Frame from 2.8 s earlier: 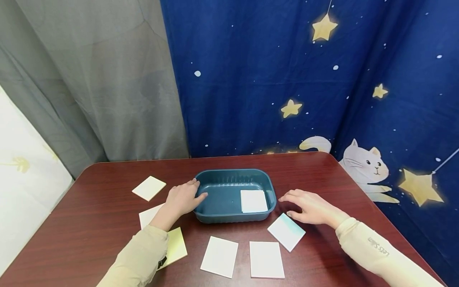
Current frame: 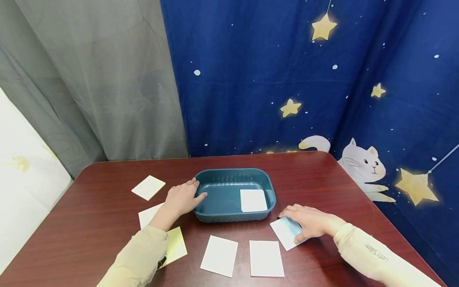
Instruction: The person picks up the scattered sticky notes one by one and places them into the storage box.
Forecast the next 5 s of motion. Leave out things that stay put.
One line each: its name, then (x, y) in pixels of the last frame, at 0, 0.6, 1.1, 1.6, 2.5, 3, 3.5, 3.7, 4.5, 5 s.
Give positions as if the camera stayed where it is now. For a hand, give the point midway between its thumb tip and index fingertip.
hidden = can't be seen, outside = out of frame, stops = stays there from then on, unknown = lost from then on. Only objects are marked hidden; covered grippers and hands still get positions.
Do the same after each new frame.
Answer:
light blue sticky note pad: (289, 233) (292, 232) (292, 230) (294, 224) (279, 191) (268, 181) (263, 177) (262, 177) (255, 182) (252, 191)
right hand: (283, 230) (283, 230) (284, 220) (288, 212) (275, 181) (265, 171) (260, 166) (258, 166) (251, 172) (246, 180)

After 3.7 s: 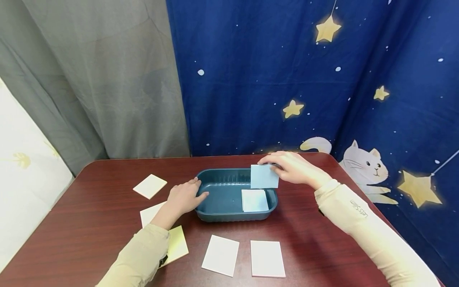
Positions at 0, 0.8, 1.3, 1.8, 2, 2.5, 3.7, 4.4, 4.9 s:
light blue sticky note pad: (265, 177) (258, 182) (254, 191) (254, 195) stops
right hand: (261, 166) (254, 172) (249, 180) (249, 184) (249, 183) (248, 184) (247, 190) stops

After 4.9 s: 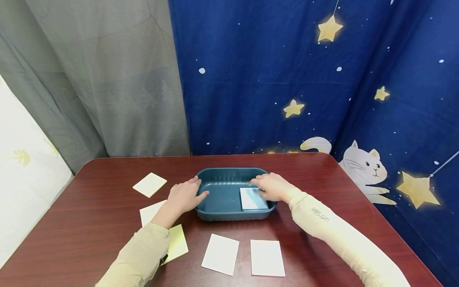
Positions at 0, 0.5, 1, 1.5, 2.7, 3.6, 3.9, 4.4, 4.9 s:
right hand: (250, 188) (255, 187) (259, 188) (263, 191) (274, 198) (274, 218) (272, 224) (268, 233) (264, 239)

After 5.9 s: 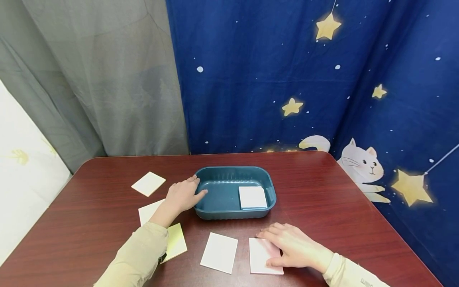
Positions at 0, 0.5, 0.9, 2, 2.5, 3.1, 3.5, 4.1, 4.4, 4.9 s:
pale pink sticky note pad: (266, 256) (266, 256) (266, 256) (267, 254) (268, 253) (269, 232) (269, 220) (267, 203) (266, 194) (263, 190)
right hand: (258, 251) (258, 255) (259, 259) (257, 248) (263, 242) (266, 222) (267, 209) (266, 191) (264, 183) (258, 177)

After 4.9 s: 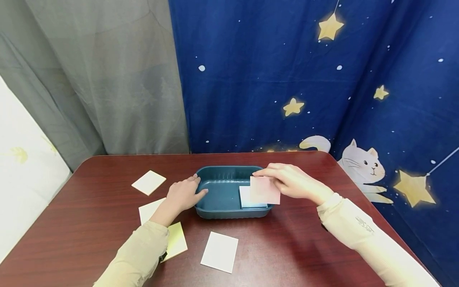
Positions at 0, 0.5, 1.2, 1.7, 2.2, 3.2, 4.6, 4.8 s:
pale pink sticky note pad: (265, 190) (259, 184) (256, 191) (254, 194) stops
right hand: (259, 177) (254, 172) (249, 177) (248, 181) (245, 182) (245, 185) stops

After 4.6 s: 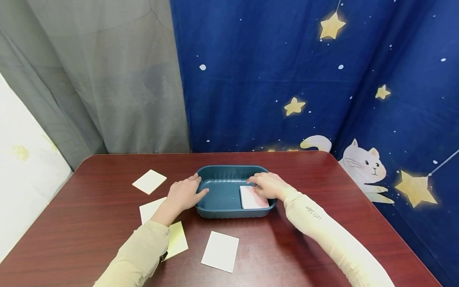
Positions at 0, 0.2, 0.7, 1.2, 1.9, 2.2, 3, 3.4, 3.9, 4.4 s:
right hand: (246, 186) (248, 186) (258, 182) (263, 184) (263, 188) (263, 191) unknown

